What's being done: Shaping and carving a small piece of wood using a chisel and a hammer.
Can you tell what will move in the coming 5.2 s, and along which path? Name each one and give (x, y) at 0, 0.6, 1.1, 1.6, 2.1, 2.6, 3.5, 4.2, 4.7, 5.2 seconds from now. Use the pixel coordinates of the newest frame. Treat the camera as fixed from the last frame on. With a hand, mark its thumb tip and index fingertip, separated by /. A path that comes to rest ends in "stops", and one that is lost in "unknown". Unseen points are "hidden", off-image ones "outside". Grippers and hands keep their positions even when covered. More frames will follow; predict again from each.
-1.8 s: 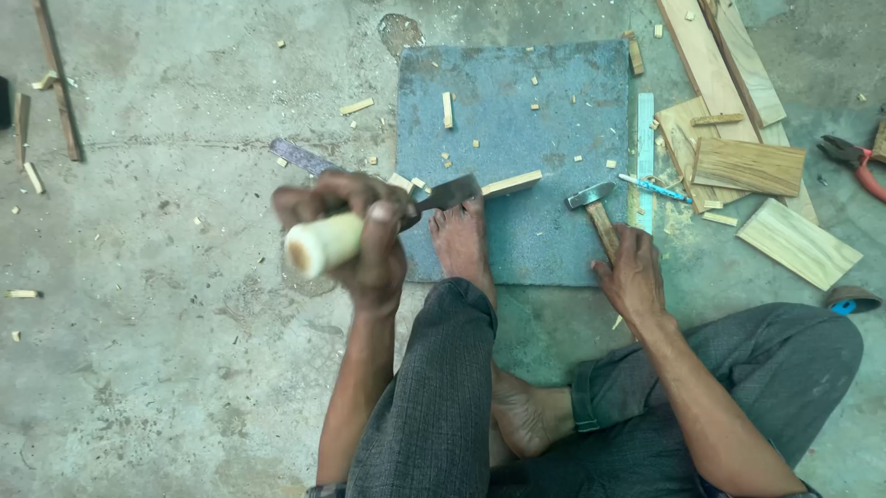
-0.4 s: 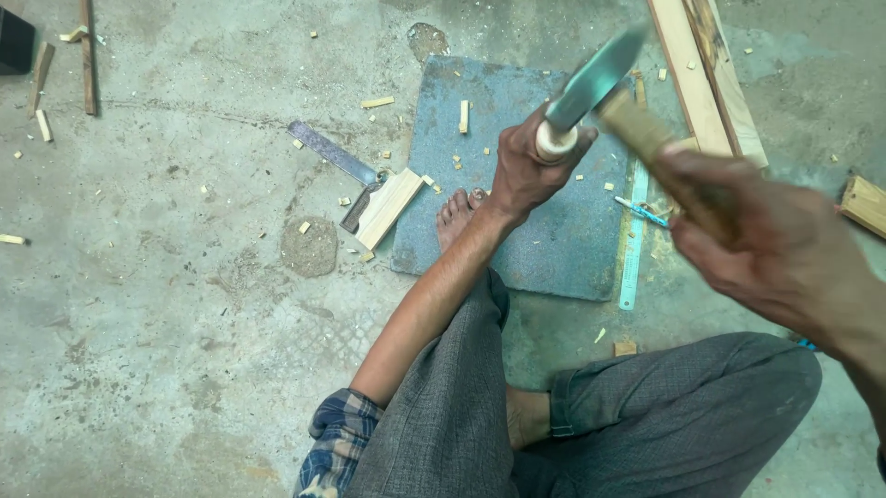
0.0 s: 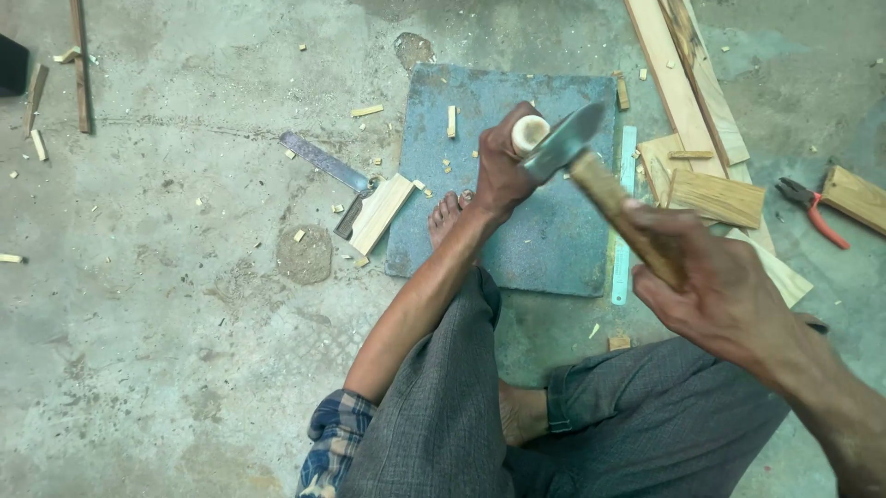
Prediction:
chisel with a white handle: (527, 137) (487, 154) (483, 166) (472, 170) (461, 174) (454, 176) hidden (444, 175) (454, 171) (439, 179)
hammer with a wooden handle: (604, 191) (692, 145) (563, 146) (496, 193) (472, 177) (448, 147) (466, 207) (567, 233) (568, 148) (444, 193)
left hand: (579, 155)/(550, 146) (532, 139)/(512, 152) (527, 147)/(509, 157) (517, 151)/(507, 158) (506, 164)/(484, 156) (494, 161)/(481, 151) (484, 161)/(469, 156) (479, 155)/(464, 170) (494, 151)/(478, 166) (484, 160)/(475, 153)
right hand: (629, 275)/(631, 199) (657, 235)/(710, 162) (578, 232)/(577, 187) (558, 246)/(504, 197) (575, 235)/(495, 178) (543, 240)/(482, 194) (518, 232)/(460, 213) (600, 319)/(600, 242) (587, 264)/(615, 224) (516, 237)/(449, 209)

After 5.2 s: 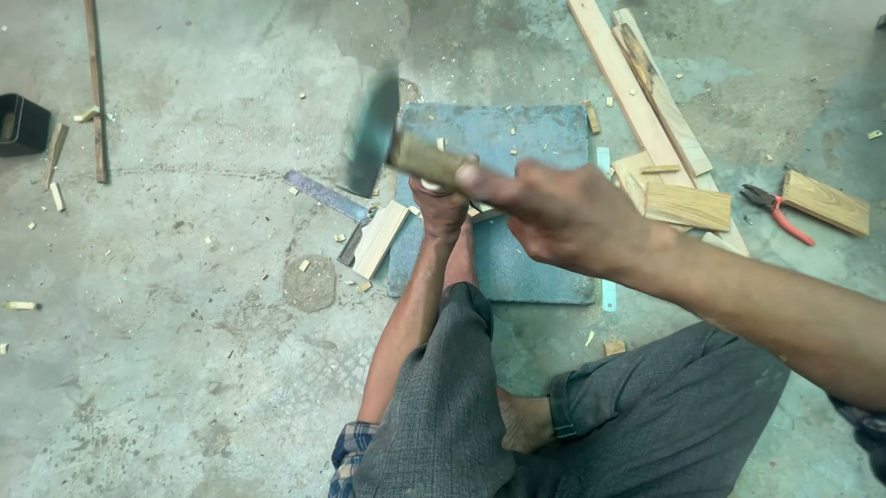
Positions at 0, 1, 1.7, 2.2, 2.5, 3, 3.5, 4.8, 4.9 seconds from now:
chisel with a white handle: (433, 185) (418, 188) (427, 209) (421, 207) (417, 206) (423, 219) (463, 194) (434, 178) (432, 179)
hammer with a wooden handle: (443, 166) (402, 155) (463, 198) (391, 222) (444, 218) (415, 235) (555, 297) (557, 283) (557, 284)
left hand: (472, 166)/(464, 161) (460, 169)/(441, 172) (453, 184)/(441, 183) (451, 183)/(439, 188) (444, 186)/(430, 195) (440, 186)/(429, 195) (467, 171)/(454, 184) (422, 152)/(418, 164) (428, 149)/(421, 165)
right hand: (506, 206)/(450, 172) (494, 207)/(414, 162) (499, 219)/(440, 198) (455, 232)/(401, 204) (458, 226)/(400, 220) (480, 229)/(418, 210) (565, 345)/(563, 296) (548, 306)/(556, 269) (555, 329)/(565, 287)

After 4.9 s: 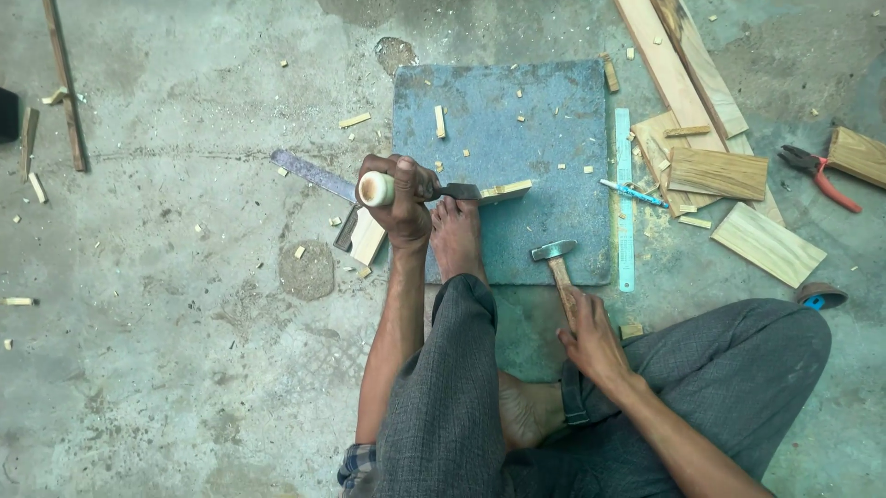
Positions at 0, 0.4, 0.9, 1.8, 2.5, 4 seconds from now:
chisel with a white handle: (413, 191) (417, 189) (415, 185) (421, 182) (435, 167) hidden
hammer with a wooden handle: (563, 282) (564, 286) (565, 289) (568, 291) (527, 176) (482, 206)
left hand: (405, 158)/(399, 175) (409, 157)/(402, 174) (405, 150)/(400, 168) (413, 142)/(411, 162) (479, 148)/(465, 152) (485, 152)/(467, 170)
right hand: (560, 330)/(572, 286) (566, 335)/(577, 291) (567, 336)/(578, 294) (566, 348)/(582, 293) (556, 264)/(569, 197) (572, 262)/(503, 205)

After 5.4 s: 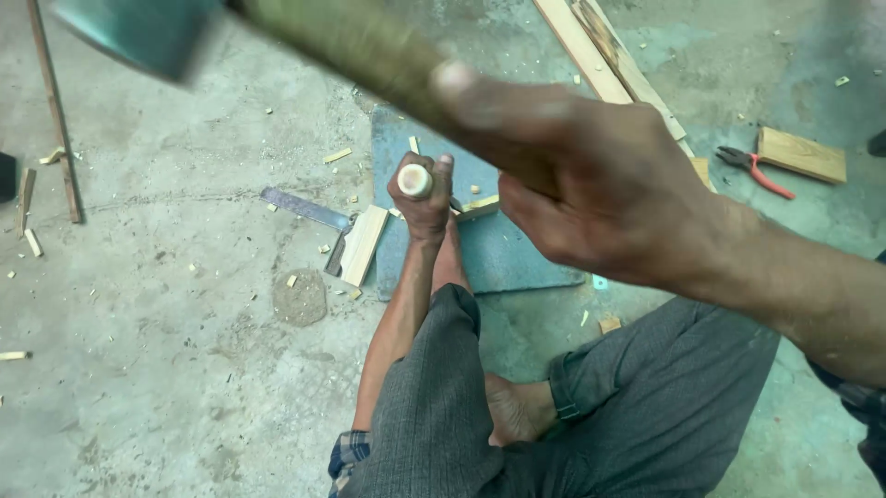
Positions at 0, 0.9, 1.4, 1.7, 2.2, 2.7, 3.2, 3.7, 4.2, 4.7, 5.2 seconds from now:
chisel with a white handle: (418, 184) (406, 187) (398, 189) (385, 181) (403, 205) (425, 208) (410, 209) (395, 209) (380, 210) (393, 204) (369, 220)
hammer with a wooden handle: (353, 55) (264, 155) (363, 206) (244, 193) (344, 232) (402, 223) (382, 232) (316, 212) (268, 232) (533, 282) (544, 306)
left hand: (443, 154)/(433, 169) (442, 165)/(428, 179) (420, 168)/(407, 184) (417, 179)/(403, 192) (402, 187)/(391, 198) (402, 194)/(394, 202) (398, 198)/(389, 200) (399, 205)/(391, 202) (393, 202)/(386, 202) (341, 195)/(348, 215) (294, 220)/(312, 241)
right hand: (503, 164)/(466, 87) (433, 237)/(397, 189) (438, 236)/(394, 225) (427, 224)/(360, 206) (425, 248)/(386, 240) (452, 241)/(379, 223) (457, 261)/(381, 222) (389, 237)/(318, 228) (421, 217)/(307, 225) (569, 332)/(551, 283) (501, 204)/(499, 188)

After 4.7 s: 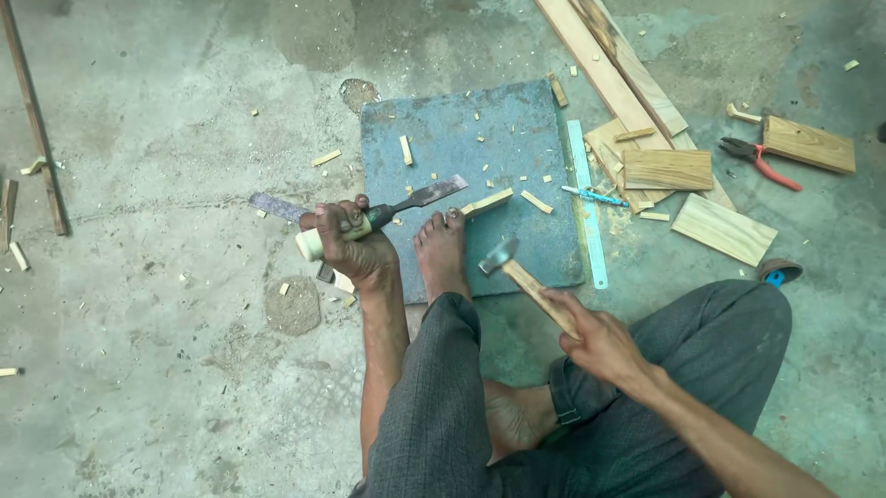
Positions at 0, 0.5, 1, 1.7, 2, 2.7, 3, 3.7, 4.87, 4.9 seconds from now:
chisel with a white handle: (377, 217) (352, 236) (313, 256) (360, 227) (403, 185) (443, 153) (434, 165) (415, 191) (427, 200) (440, 205)
hammer with a wooden handle: (529, 286) (541, 309) (541, 309) (541, 309) (533, 285) (578, 200) (478, 188) (454, 181) (406, 213) (417, 212)
small wood piece with a scalloped edge: (486, 205) (475, 201) (464, 190) (475, 181) (523, 194) stops
left hand: (321, 211)/(330, 231) (271, 241)/(292, 261) (217, 274)/(253, 294) (293, 243)/(313, 242) (386, 172)/(389, 180) (489, 141)/(467, 158) (471, 168)/(462, 162) (460, 169)/(443, 158) (416, 182)/(404, 193) (415, 184)/(402, 194)
right hand: (565, 340)/(546, 289) (493, 207)/(491, 190) (489, 203)/(496, 185) (491, 215)/(493, 196) (534, 303)/(539, 260) (587, 264)/(601, 203) (539, 237)/(495, 186) (529, 234)/(480, 188) (477, 251)/(426, 218) (480, 248)/(431, 215)

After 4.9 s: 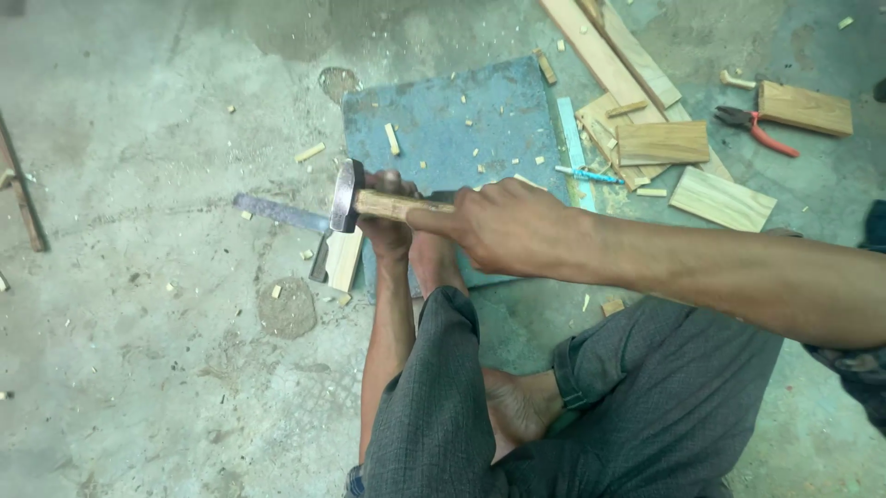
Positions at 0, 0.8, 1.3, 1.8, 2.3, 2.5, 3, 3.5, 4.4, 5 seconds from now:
chisel with a white handle: (419, 198) (407, 208) (399, 215) (403, 196) (411, 208) (433, 200) (410, 200) (434, 202) (430, 201) (381, 167)
hammer with a wooden handle: (395, 208) (393, 215) (360, 245) (335, 222) (376, 226) (409, 215) (335, 230) (391, 222) (370, 231) (521, 276)
left hand: (392, 177)/(379, 188) (369, 187)/(365, 188) (391, 197)/(385, 216) (385, 197)/(379, 215) (391, 195)/(385, 208) (392, 194)/(391, 198) (394, 198)/(391, 214) (407, 187)/(398, 197) (424, 177)/(410, 189) (298, 170)/(326, 172)
right hand: (460, 244)/(407, 212) (462, 251)/(387, 207) (428, 267)/(367, 260) (424, 261)/(367, 236) (443, 244)/(380, 236) (469, 245)/(411, 223) (422, 254)/(354, 233) (469, 242)/(402, 224) (469, 271)/(402, 243) (549, 330)/(538, 288)

